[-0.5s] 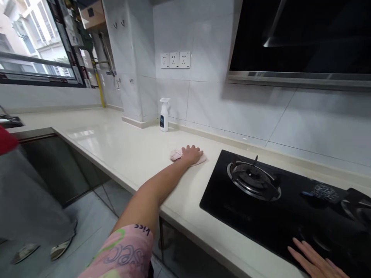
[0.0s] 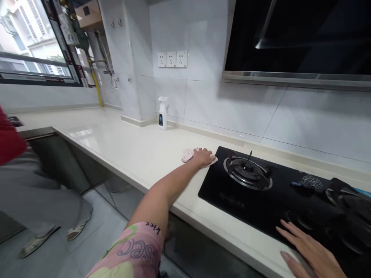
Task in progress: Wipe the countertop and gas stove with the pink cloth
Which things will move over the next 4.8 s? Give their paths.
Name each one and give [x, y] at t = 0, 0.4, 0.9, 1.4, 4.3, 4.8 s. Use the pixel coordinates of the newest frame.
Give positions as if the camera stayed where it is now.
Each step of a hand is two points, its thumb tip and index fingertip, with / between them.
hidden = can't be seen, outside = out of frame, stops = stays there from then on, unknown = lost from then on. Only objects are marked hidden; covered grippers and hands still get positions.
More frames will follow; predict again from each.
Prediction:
pink cloth: [197, 158] [179, 187] [203, 177] [208, 185] [174, 210] [261, 264]
left hand: [215, 156]/[211, 155] [203, 188]/[199, 183] [217, 175]/[213, 166] [235, 196]/[226, 181] [187, 230]/[192, 210] outside/[284, 276]
right hand: [285, 258]/[276, 229] [283, 255]/[273, 227] [277, 246]/[269, 223] [285, 245]/[276, 226] [300, 248]/[294, 238] [299, 249]/[292, 239]

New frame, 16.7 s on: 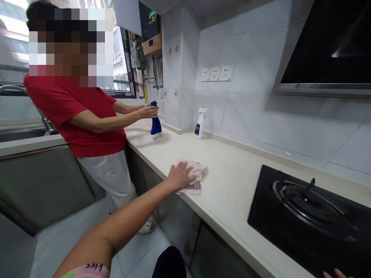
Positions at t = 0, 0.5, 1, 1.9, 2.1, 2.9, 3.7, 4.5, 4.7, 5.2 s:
pink cloth: [191, 176] [198, 148] [231, 198] [219, 162] [243, 165] [236, 206] [226, 221] [256, 175] [255, 173] [251, 190]
left hand: [196, 176]/[194, 169] [206, 150]/[199, 145] [240, 208]/[240, 192] [224, 160]/[224, 160] [250, 162]/[247, 162] [249, 216]/[244, 205] [205, 179]/[206, 175] [200, 179]/[196, 174] stops

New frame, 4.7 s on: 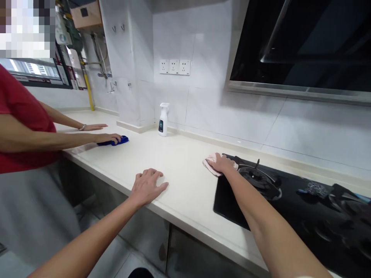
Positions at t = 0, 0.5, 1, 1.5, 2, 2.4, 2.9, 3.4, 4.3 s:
pink cloth: [218, 164] [216, 181] [285, 223] [236, 212] [349, 272] outside outside [339, 214] [292, 209]
left hand: [166, 182]/[163, 177] [167, 181]/[163, 176] [166, 178]/[162, 173] [193, 186]/[188, 179] [193, 187]/[188, 179] [193, 186]/[188, 179] [193, 187]/[188, 179] [195, 189]/[189, 180] [196, 190]/[190, 181]
right hand: [208, 161]/[217, 156] [204, 180]/[211, 171] [275, 222]/[273, 207] [221, 228]/[225, 205] outside/[336, 260] outside [368, 221]/[365, 216] [333, 210]/[332, 202] [278, 205]/[277, 194]

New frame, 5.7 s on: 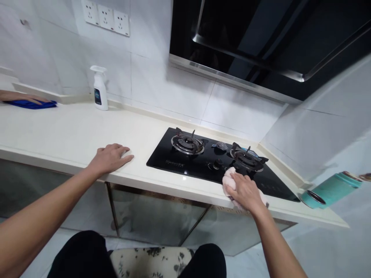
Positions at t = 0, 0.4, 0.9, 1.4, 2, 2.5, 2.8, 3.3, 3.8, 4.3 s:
pink cloth: [239, 190] [234, 186] [234, 188] [235, 188] [231, 189] [213, 178] [210, 167] [231, 187] [246, 192] [250, 184]
right hand: [228, 185]/[230, 176] [219, 175]/[221, 167] [222, 180]/[219, 175] [223, 174]/[223, 170] [222, 173]/[225, 167] [201, 161]/[202, 162] [199, 156]/[201, 155] [222, 174]/[218, 173] [240, 178]/[239, 179] [246, 167]/[241, 167]

